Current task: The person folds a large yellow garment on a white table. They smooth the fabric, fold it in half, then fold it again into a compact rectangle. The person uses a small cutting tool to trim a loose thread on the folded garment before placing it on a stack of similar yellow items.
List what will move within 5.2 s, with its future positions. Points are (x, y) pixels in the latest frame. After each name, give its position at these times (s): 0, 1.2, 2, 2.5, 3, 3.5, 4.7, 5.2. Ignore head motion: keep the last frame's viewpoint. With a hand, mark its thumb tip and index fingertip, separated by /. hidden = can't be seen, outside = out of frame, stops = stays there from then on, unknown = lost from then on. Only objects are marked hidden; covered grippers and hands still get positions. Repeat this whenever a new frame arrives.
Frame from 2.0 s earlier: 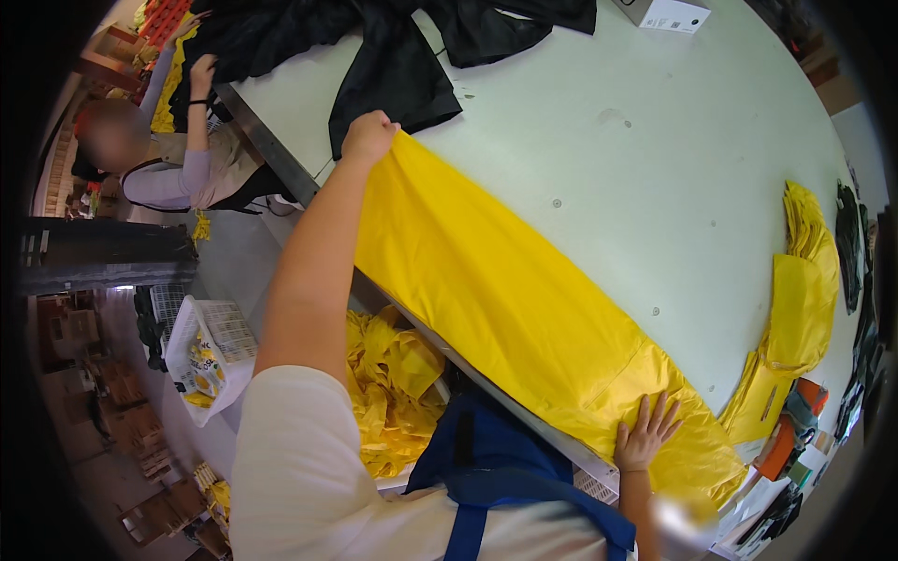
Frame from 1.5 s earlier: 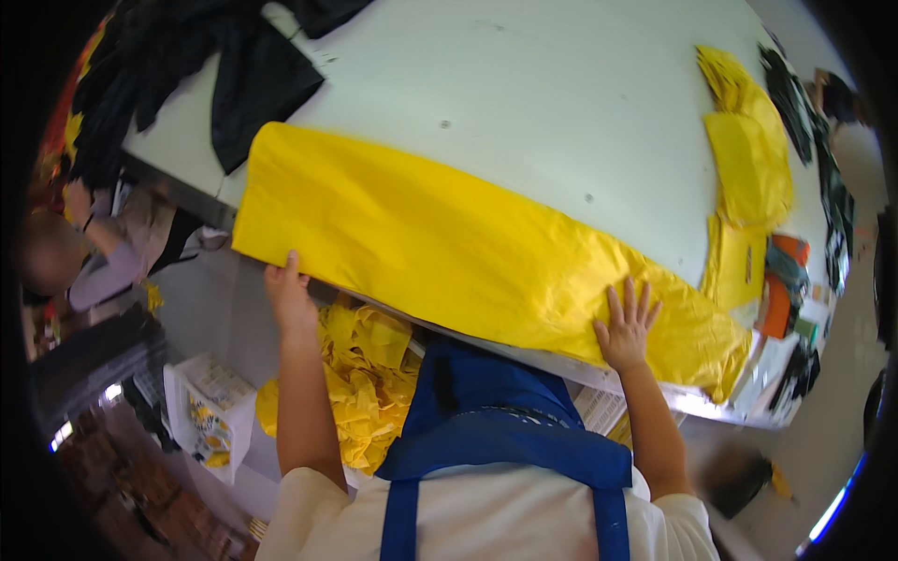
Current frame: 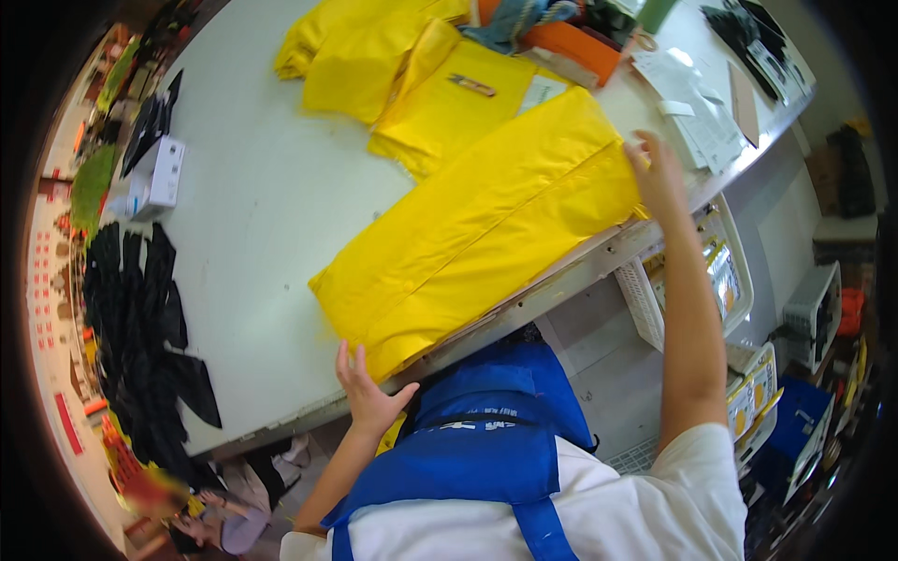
large yellow garment: (477, 236) (469, 260) (584, 191) (508, 241) (498, 252) (496, 255) (481, 281) (535, 228)
left hand: (411, 380)/(367, 346) (351, 325)/(325, 315) (620, 262)/(608, 189) (432, 296)/(433, 273) (444, 328)/(431, 291) (437, 324)/(432, 295) (503, 315)/(486, 301) (492, 255)/(498, 242)
right hand: (629, 145)/(638, 134) (543, 191)/(562, 150) (500, 217)/(488, 199) (429, 272)/(432, 242) (477, 351)/(458, 324) (599, 301)/(592, 285) (523, 283)/(486, 246) (559, 272)/(569, 204)

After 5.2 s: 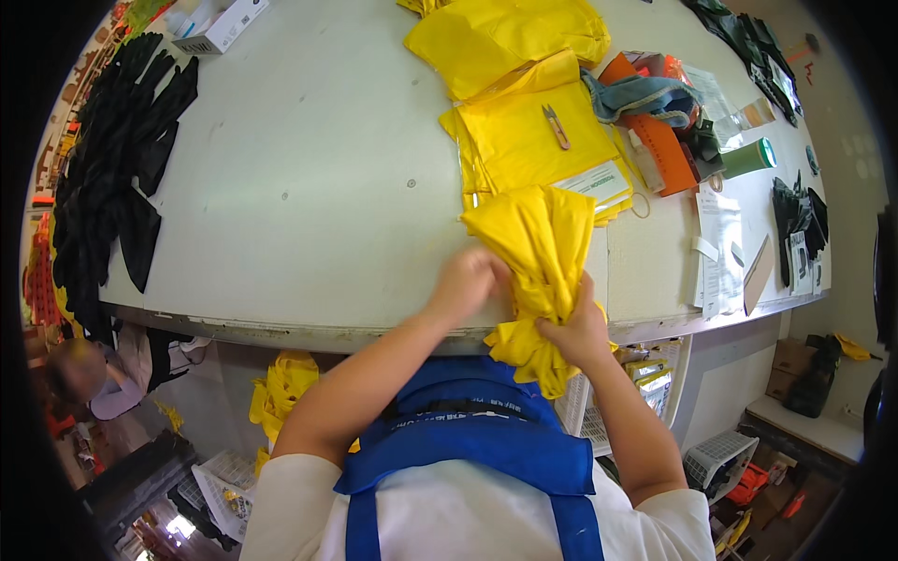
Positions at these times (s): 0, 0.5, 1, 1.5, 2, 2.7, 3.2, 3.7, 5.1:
large yellow garment: (540, 278) (600, 289) (513, 246) (472, 251) (479, 267) (445, 289) (447, 320) (448, 325) (428, 307)
yellow zippered pouch with label: (544, 140) (549, 153) (407, 188) (384, 193) (363, 219) (358, 195) (352, 220) (358, 168) (405, 204)
flat yellow pouch: hidden hidden (327, 225) (321, 254) stops
small thread snips: (556, 126) (556, 126) (436, 146) (413, 152) (392, 183) (391, 164) (353, 130) hidden (399, 83)
left hand: (490, 279)/(501, 270) (511, 185)/(501, 184) (337, 273)/(317, 268) (374, 267)/(352, 237) (359, 295)/(349, 276) (359, 278)/(368, 244) (395, 311)/(408, 275) (426, 277)/(432, 259) (398, 289)/(403, 260)
right hand: (540, 326)/(579, 274) (607, 315)/(627, 279) (531, 288)/(563, 222) (487, 276)/(505, 222) (489, 296)/(512, 240) (485, 319)/(478, 262) (435, 292)/(447, 229) (426, 266)/(428, 234) (417, 244)/(416, 205)

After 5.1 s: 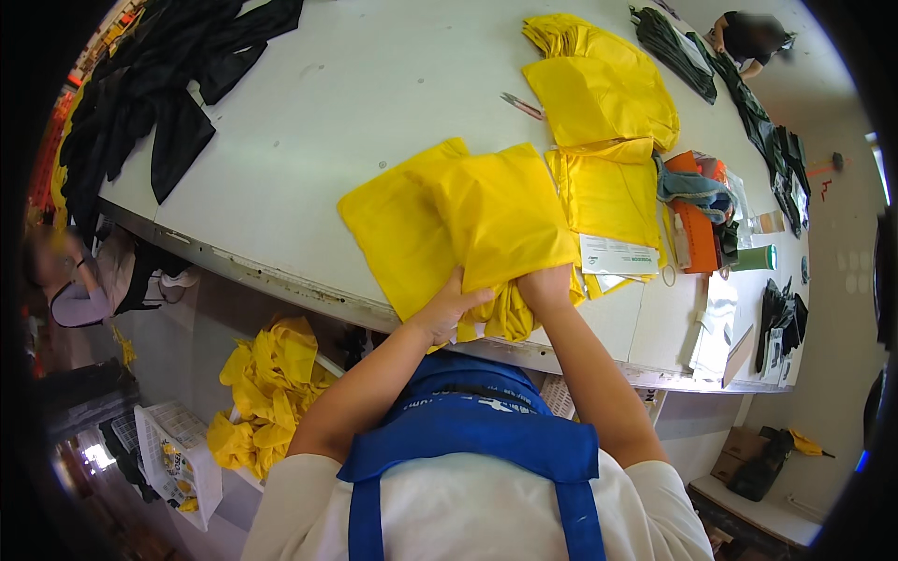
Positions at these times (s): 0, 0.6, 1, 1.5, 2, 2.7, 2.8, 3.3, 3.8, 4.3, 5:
large yellow garment: (505, 311) (506, 303) (511, 307) (476, 321) (473, 325) (481, 325) (477, 324) (476, 327) (471, 322) (416, 313) (469, 287)
yellow zippered pouch with label: (505, 215) (480, 216) (493, 216) (478, 227) (478, 231) (489, 241) (487, 240) (484, 240) (477, 236) (475, 276) (500, 325)
left hand: (491, 288)/(486, 264) (480, 296)/(469, 264) (477, 299)/(465, 259) (448, 303)/(458, 272) (455, 312)/(456, 279) (461, 327)/(445, 293) (460, 332)/(442, 291) (452, 334)/(439, 295) (450, 331)/(435, 295) (411, 267)/(447, 251) (444, 264)/(438, 259)
right hand: (510, 253)/(521, 219) (503, 254)/(493, 237) (534, 249)/(524, 245) (472, 267)/(473, 229) (442, 274)/(445, 244) (467, 260)/(477, 225) (466, 259)/(477, 223) unknown

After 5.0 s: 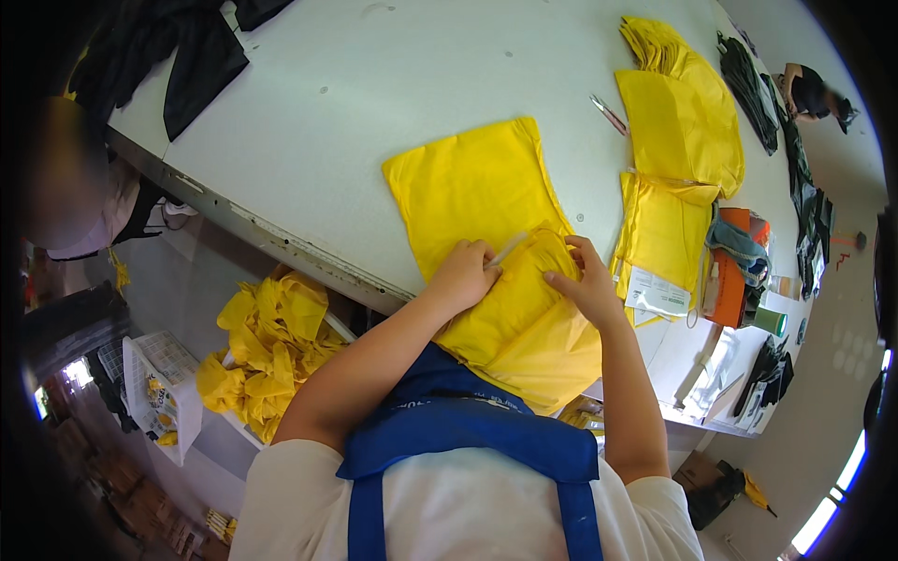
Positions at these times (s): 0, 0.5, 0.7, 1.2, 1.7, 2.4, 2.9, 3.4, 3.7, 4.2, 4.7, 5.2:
large yellow garment: (516, 297) (524, 310) (531, 314) (535, 335) (543, 330) (511, 336) (511, 331) (514, 286) (532, 265) hidden hidden hidden
yellow zippered pouch with label: (540, 344) (547, 355) (556, 357) (567, 370) (567, 365) (555, 357) (550, 340) (567, 309) (572, 305) (564, 299) stops
left hand: (495, 267)/(488, 258) (507, 286)/(507, 274) (509, 298)/(513, 284) (531, 304)/(550, 309) (526, 301)/(528, 293) (532, 270)/(535, 261) (514, 278)/(516, 274) (472, 305)/(463, 296) (474, 317)/(467, 302) (483, 282)/(481, 259) (513, 279)/(511, 265) (509, 277)/(508, 260)
right hand: (548, 275)/(565, 244) (560, 301)/(576, 261) (562, 314)/(578, 267) (574, 334)/(568, 293) (582, 329)/(584, 281) (553, 294)/(560, 270) (555, 261)/(579, 246) (484, 345)/(487, 326) (492, 311)/(492, 295) (489, 306)/(509, 250) (527, 286)/(532, 247) (484, 336)/(486, 327)

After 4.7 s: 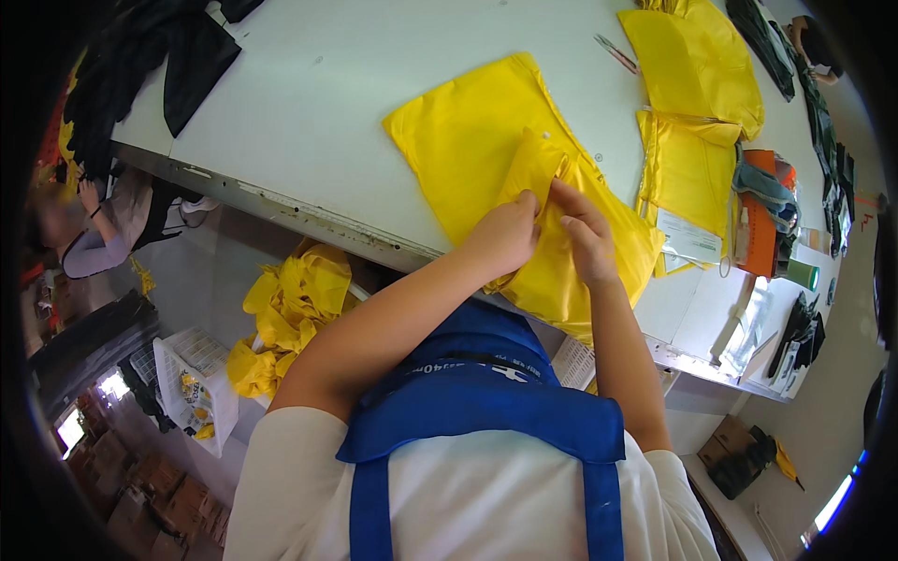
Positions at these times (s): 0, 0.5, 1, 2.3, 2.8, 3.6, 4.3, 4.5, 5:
yellow zippered pouch with label: (578, 250) (584, 246) (578, 248) (556, 245) (549, 252) (543, 241) (571, 233) (574, 234) (564, 241)
small thread snips: (616, 55) (616, 55) (616, 55) (616, 55) (623, 62) (512, 283) (632, 156) stops
left hand: (533, 226)/(530, 212) (529, 224)/(527, 208) (531, 222)/(530, 207) (498, 295)/(498, 291) (495, 301)/(497, 299) (501, 298)/(495, 298) (498, 244)/(484, 232) (483, 238)/(475, 228) (487, 247)/(481, 228)
right hand: (548, 231)/(550, 190) (506, 287)/(507, 277) (504, 300)/(499, 294) (604, 89)/(614, 72) (619, 66)/(619, 70) (528, 289)/(515, 274) (512, 271)/(517, 254) (507, 269)/(512, 260) (518, 257)/(524, 251)

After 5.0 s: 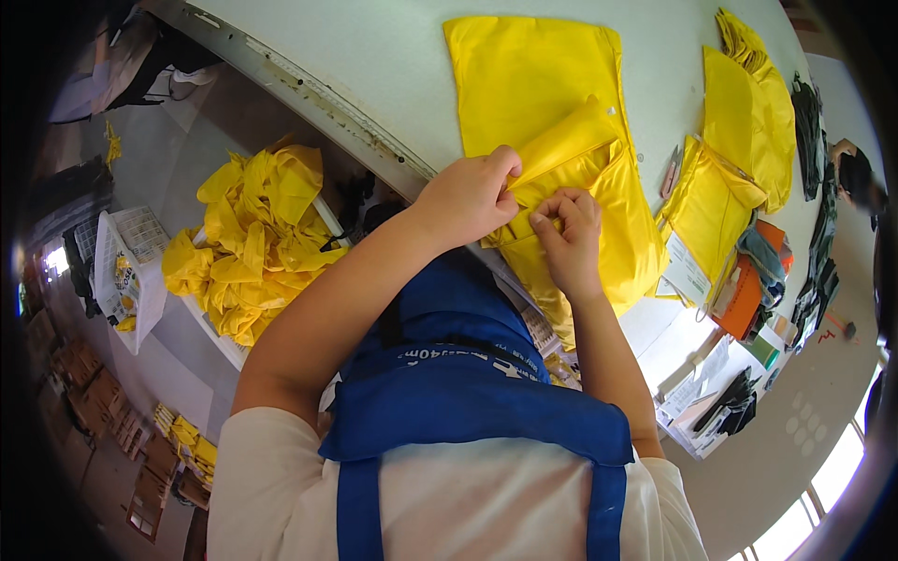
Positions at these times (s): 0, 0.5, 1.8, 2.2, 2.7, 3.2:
yellow zippered pouch with label: (589, 222) (600, 220) (604, 230) (592, 223) (574, 226) (570, 220)
left hand: (506, 196)/(508, 173) (535, 197)/(528, 183) (547, 203)/(538, 196) (504, 244)/(500, 240) (494, 245)/(488, 240) (493, 246)/(487, 234)
right hand: (532, 221)/(540, 216) (528, 232)/(542, 192) (516, 248)/(522, 243) (548, 212)/(556, 212) (600, 134)/(607, 136) (608, 122)/(616, 122)

